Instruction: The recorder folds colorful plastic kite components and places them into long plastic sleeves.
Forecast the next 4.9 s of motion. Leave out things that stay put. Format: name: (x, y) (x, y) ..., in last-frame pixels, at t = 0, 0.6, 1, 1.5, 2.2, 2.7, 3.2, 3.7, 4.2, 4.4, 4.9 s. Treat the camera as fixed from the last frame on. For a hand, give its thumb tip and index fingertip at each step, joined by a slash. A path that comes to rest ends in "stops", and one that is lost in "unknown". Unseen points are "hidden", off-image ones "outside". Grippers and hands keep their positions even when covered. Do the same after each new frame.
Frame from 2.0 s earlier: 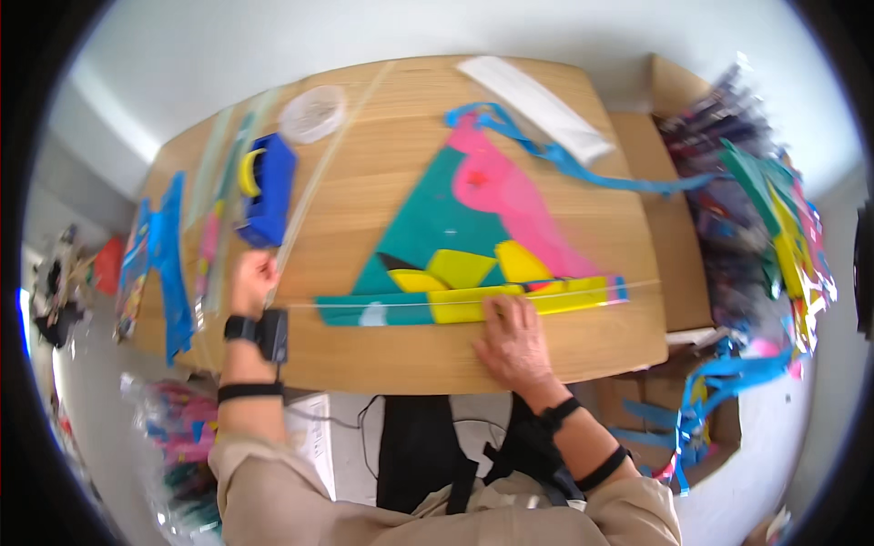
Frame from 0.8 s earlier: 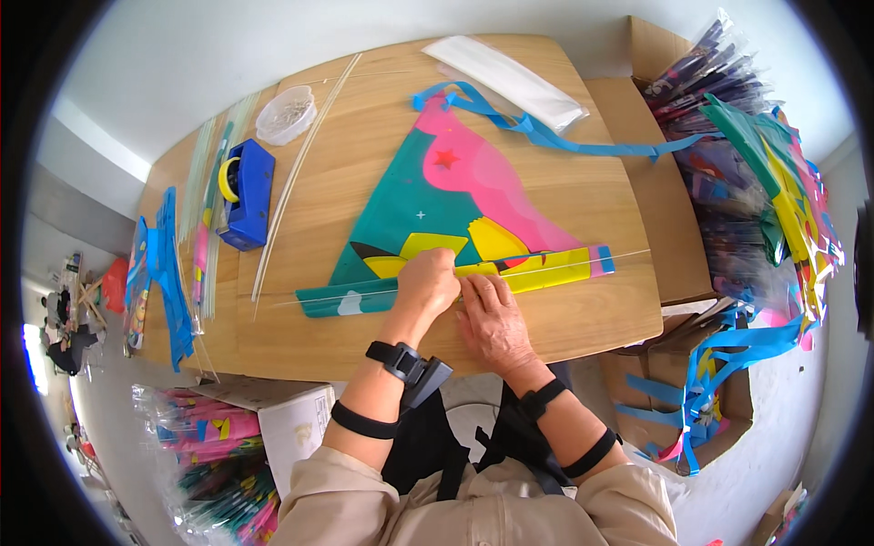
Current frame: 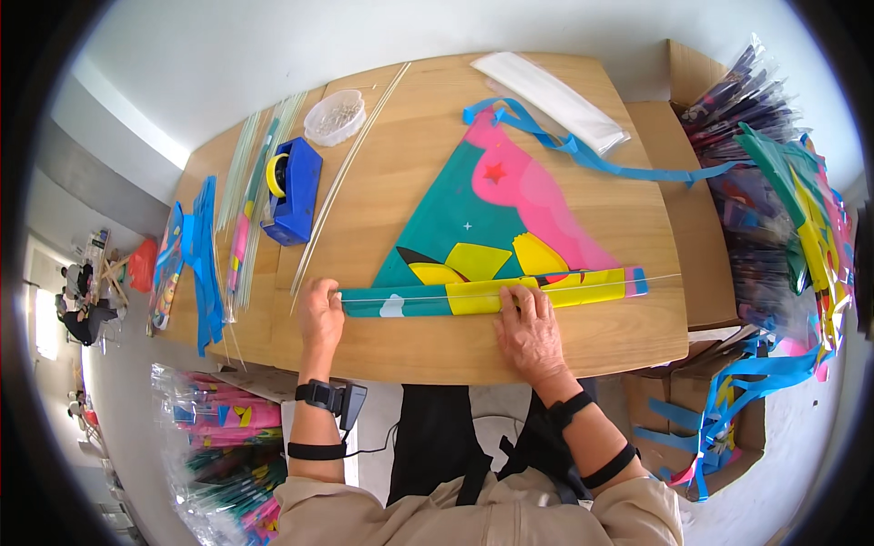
colorful plastic kite with blue tail: (489, 248) (503, 259) (513, 289) (515, 298) (507, 297) (498, 292) (483, 268) (531, 289) (493, 289) (487, 291) (478, 270)
thin white kite rod: (505, 293) (526, 317) (517, 335) (520, 335) (513, 332) (511, 325) (499, 326) stops
left hand: (341, 295)/(337, 283) (419, 269)/(413, 258) (405, 307)/(428, 287) (408, 315)/(435, 302) (372, 317)/(378, 310) (371, 313)/(372, 314) (586, 308)/(584, 268) (668, 231)/(663, 225) (328, 220)/(320, 205) (278, 249)/(254, 235) (607, 270)/(604, 254)
right hand: (500, 322)/(508, 290) (507, 334)/(510, 327) (505, 352)/(506, 345) (504, 353)/(506, 335) (510, 349)/(535, 288) (522, 343)/(545, 285) (515, 344)/(538, 287) (514, 339)/(537, 285) (511, 347)/(538, 286) (505, 348)/(533, 288) (517, 337)/(532, 289)

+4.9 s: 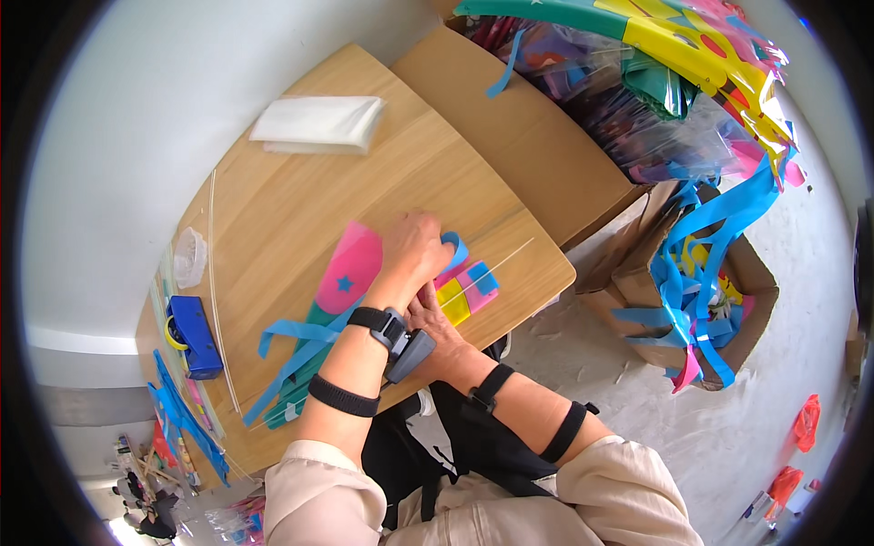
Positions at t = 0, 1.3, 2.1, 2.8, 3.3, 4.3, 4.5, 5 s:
colorful plastic kite with blue tail: (348, 307) (366, 315) (370, 313) (368, 321) (361, 327) (365, 324) stops
left hand: (440, 241)/(431, 227) (415, 258)/(394, 255) (367, 338)/(356, 344) (347, 343)/(336, 350) (300, 369)/(297, 377) (312, 350)/(311, 355) (316, 344)/(315, 352) (289, 329)/(308, 348)
right hand: (389, 356)/(377, 307) (378, 342)/(398, 280) (383, 340)/(399, 279) (394, 315)/(412, 259) (398, 311)/(418, 256) (340, 400)/(321, 359) (342, 402)/(323, 363) (334, 400)/(333, 350)

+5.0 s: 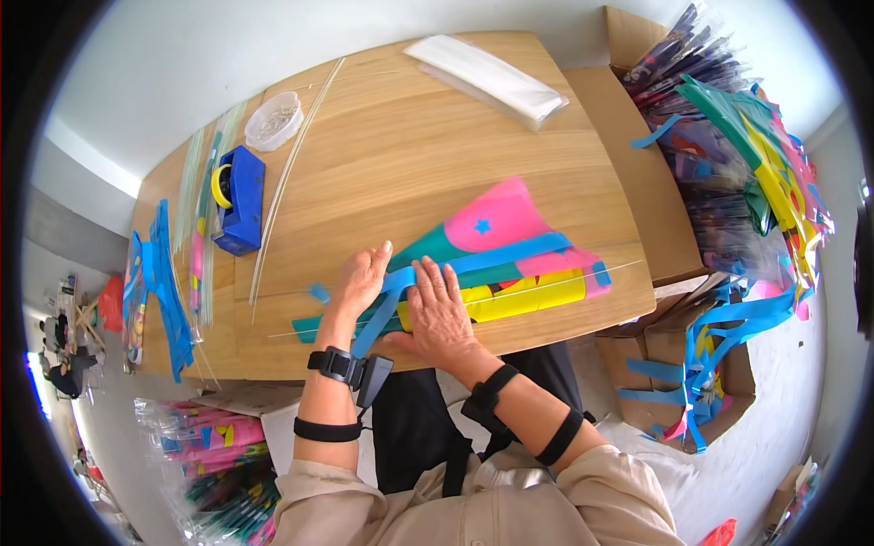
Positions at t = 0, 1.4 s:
thin white kite rod: (471, 303) (625, 251)
left hand: (388, 240)/(382, 271) (394, 286)/(391, 270)
right hand: (392, 335)/(416, 284) (545, 244)/(555, 241)

